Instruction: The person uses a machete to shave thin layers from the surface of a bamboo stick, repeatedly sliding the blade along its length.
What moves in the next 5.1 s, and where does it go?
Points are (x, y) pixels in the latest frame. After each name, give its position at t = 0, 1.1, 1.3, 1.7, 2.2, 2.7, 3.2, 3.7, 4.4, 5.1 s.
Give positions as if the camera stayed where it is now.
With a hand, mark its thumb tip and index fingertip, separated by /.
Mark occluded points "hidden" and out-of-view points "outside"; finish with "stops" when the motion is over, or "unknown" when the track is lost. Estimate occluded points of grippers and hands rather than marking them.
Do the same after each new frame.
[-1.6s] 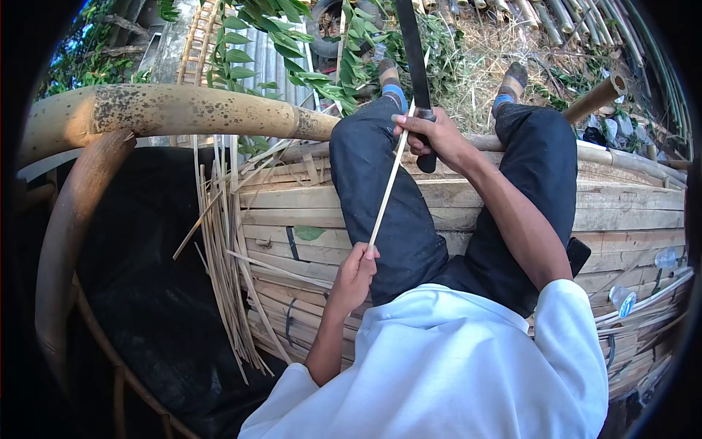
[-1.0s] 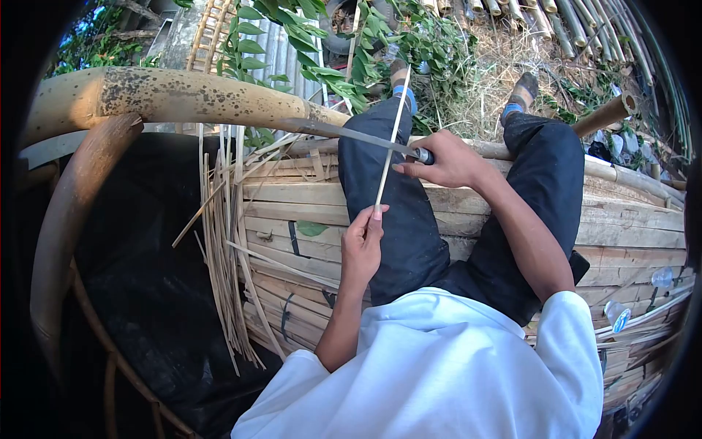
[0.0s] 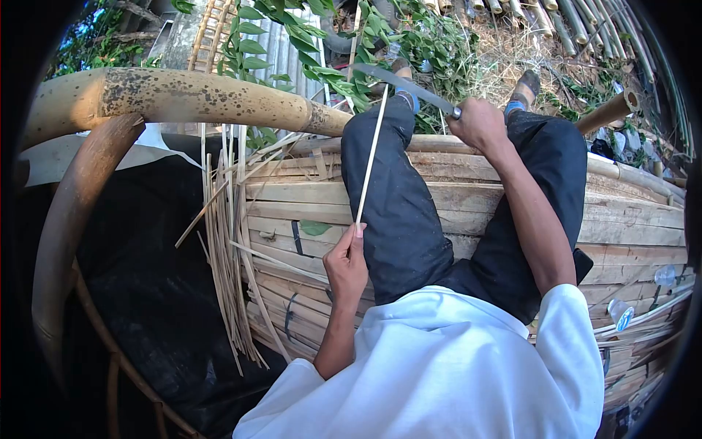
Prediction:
machete with black handle: (417, 91) (392, 141) (428, 80) (401, 83) (459, 81) (368, 187) (386, 150) (436, 58) (408, 86) (380, 108)
thin bamboo stick: (370, 165) (377, 148) (385, 152) (382, 150) (353, 154) (380, 140) (379, 138) (394, 149) (403, 172) (365, 123)
left hand: (360, 229)/(360, 223) (369, 201)/(373, 197) (371, 213)/(377, 209) (373, 200)/(383, 214) (352, 199)/(364, 209) (371, 190)/(382, 207) (368, 196)/(372, 217) (380, 208)/(385, 220) (396, 189)/(406, 198) (363, 138)/(369, 135)
right hand: (454, 115)/(465, 116) (442, 145)/(446, 138) (463, 111)/(472, 112) (415, 136)/(426, 141) (445, 103)/(441, 110) (411, 183)/(410, 169) (430, 149)/(432, 141) (447, 98)/(454, 110) (399, 143)/(404, 155) (420, 137)/(428, 134)

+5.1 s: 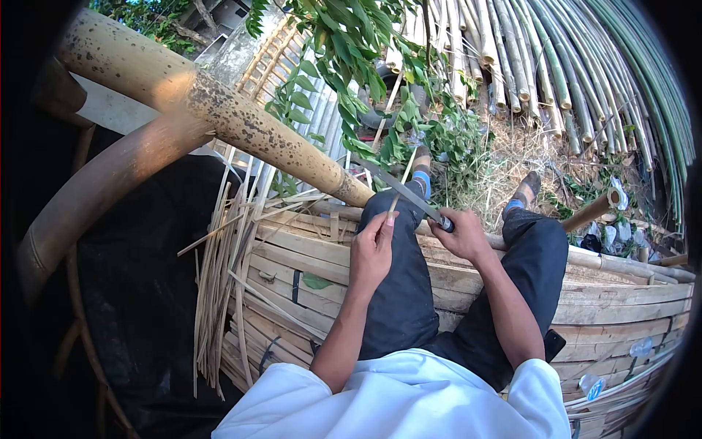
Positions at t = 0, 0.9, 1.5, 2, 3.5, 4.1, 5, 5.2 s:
machete with black handle: (406, 193) (397, 222) (411, 200) (388, 233) (390, 240) (466, 178) (446, 180) (420, 192)
thin bamboo stick: (394, 203) (402, 235) (397, 233) (405, 225) (405, 230) (394, 242) (383, 245) (385, 240)
left hand: (390, 215)/(393, 213) (397, 250)/(394, 238) (393, 253)/(392, 243) (397, 254)/(398, 246) (392, 261)/(392, 251) (387, 260)/(393, 256) (376, 263)/(382, 260) (380, 257)/(388, 254)
right hand: (433, 223)/(440, 222) (435, 232)/(440, 224) (444, 221)/(448, 219) (431, 244)/(430, 234) (433, 246)/(435, 236) (456, 203)/(462, 208) (472, 204)/(480, 206) (450, 217)/(453, 214)

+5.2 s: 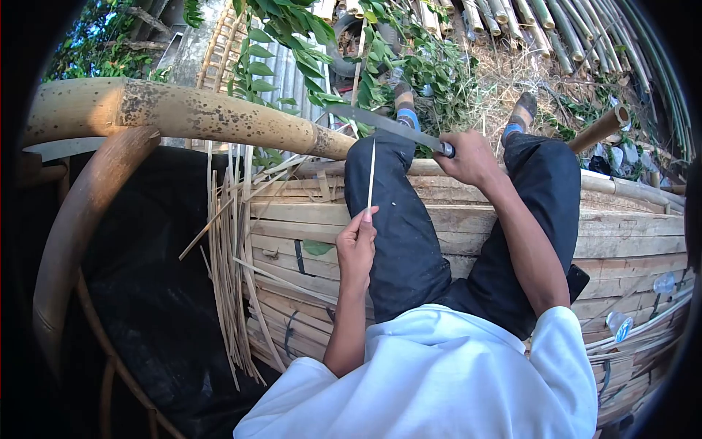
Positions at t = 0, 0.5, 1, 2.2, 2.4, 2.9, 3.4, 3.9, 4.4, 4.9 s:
machete with black handle: (399, 130) (378, 195) (469, 88) (372, 190) (381, 175) (402, 126) (366, 192) (375, 186) (471, 77) (365, 199)
thin bamboo stick: (371, 191) (379, 180) (368, 198) (387, 176) (378, 191) (376, 193) (384, 180) (382, 201) (367, 205) (381, 185)
left hand: (368, 210)/(377, 206) (373, 208)/(382, 206) (365, 216)/(379, 221) (378, 211)/(376, 203) (374, 208)/(371, 201) (373, 216)/(369, 209) (379, 215)/(377, 206) (380, 218)/(383, 211) (365, 226)/(369, 219) (380, 217)/(382, 211)
right hand: (439, 152)/(442, 148) (422, 192)/(424, 179) (469, 117)/(475, 124) (420, 187)/(423, 174) (430, 176)/(431, 166) (437, 154)/(441, 149) (415, 190)/(415, 178) (423, 185)/(420, 173) (465, 109)/(470, 120) (410, 197)/(414, 185)

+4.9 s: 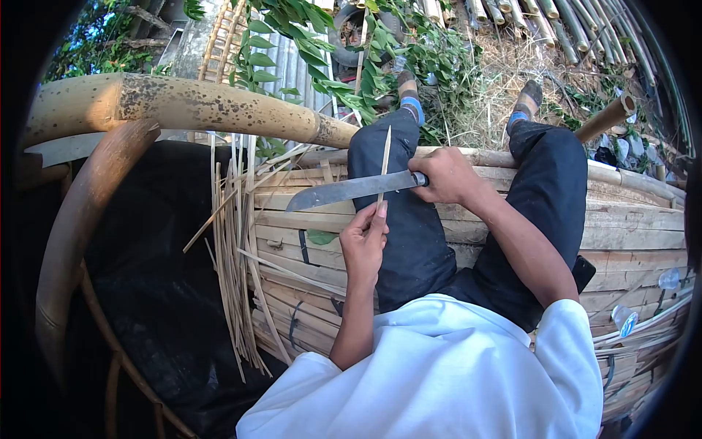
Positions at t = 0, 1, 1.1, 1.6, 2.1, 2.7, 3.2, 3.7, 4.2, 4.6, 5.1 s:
machete with black handle: (369, 187) (397, 118) (365, 182) (412, 106) (365, 187) (421, 84) (366, 185) (372, 190) (456, 89) (363, 196) (379, 170)
thin bamboo stick: (384, 172) (380, 189) (382, 192) (388, 199) (381, 173) (385, 184) (385, 171) (381, 173) (372, 184) (377, 178) (374, 184)
left hand: (383, 204)/(385, 199) (377, 208)/(390, 206) (381, 206)/(392, 204) (381, 219)/(397, 221) (375, 203)/(391, 213) (380, 201)/(391, 213) (386, 196)/(395, 197) (381, 199)/(385, 194) (374, 206)/(379, 198) (377, 200)/(381, 192) (375, 198)/(377, 190)
right hand: (414, 185)/(418, 172) (431, 145)/(437, 144) (415, 175)/(418, 164) (449, 130)/(456, 128) (416, 184)/(422, 174) (435, 134)/(441, 137) (415, 186)/(419, 176) (420, 187)/(423, 175) (457, 120)/(461, 122) (410, 192)/(411, 180) (423, 173)/(427, 163)

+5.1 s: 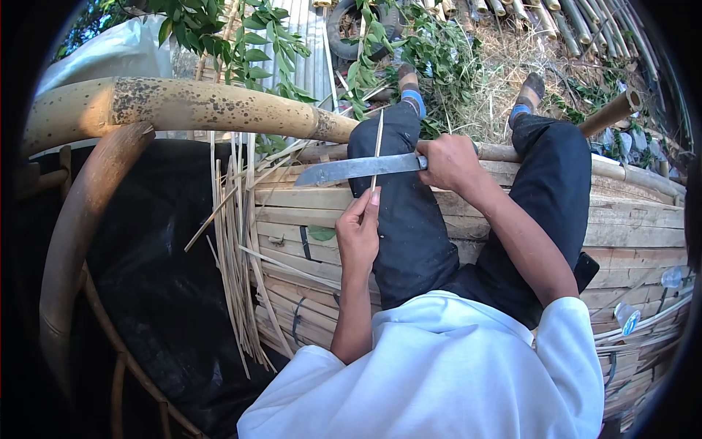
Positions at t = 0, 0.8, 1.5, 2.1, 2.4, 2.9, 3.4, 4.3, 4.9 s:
machete with black handle: (378, 166) (372, 174) (365, 193) (368, 179) (367, 178) (374, 149) (369, 175) (366, 199) (371, 169)
thin bamboo stick: (374, 180) (382, 187) (378, 177) (379, 167) (383, 165) (376, 179) (380, 186) stops
left hand: (374, 194)/(377, 186) (384, 202)/(388, 195) (375, 200)/(381, 195) (379, 199)/(379, 192) (381, 202)/(382, 194) (376, 200)/(379, 194) (381, 198)/(390, 194) stops
right hand: (424, 168)/(428, 158) (419, 175)/(422, 165) (411, 190)/(413, 177) (414, 179)/(419, 168) (416, 179)/(419, 167) (418, 159)/(423, 149) (414, 174)/(416, 164) (411, 193)/(415, 181) (418, 175)/(422, 164)

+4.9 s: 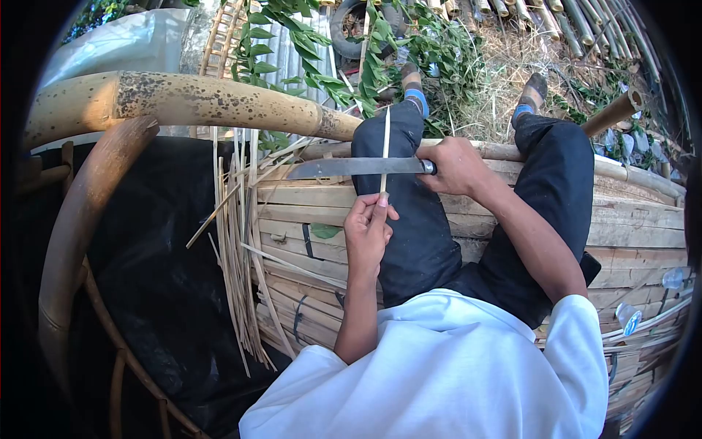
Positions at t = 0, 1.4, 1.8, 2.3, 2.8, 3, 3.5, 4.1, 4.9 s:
machete with black handle: (375, 166) (388, 147) (373, 194) (408, 104) (371, 181) (371, 200) (422, 92) (367, 205) (375, 196)
thin bamboo stick: (384, 180) (376, 181) (379, 175) (387, 184) (385, 166) (390, 174) (392, 188) (386, 176) (392, 171)
left hand: (387, 194)/(390, 194) (374, 201)/(379, 202) (379, 194)/(382, 192) (385, 208)/(389, 208) (382, 193)/(393, 194) (384, 198)/(396, 203) (388, 213)/(400, 212) (388, 196)/(395, 191) (389, 199)/(393, 195)
right hand: (422, 173)/(426, 162) (434, 155)/(438, 148) (421, 189)/(424, 176) (449, 126)/(455, 124) (419, 181)/(423, 169) (421, 189)/(421, 177) (456, 115)/(463, 116) (415, 197)/(415, 184) (425, 184)/(424, 172)

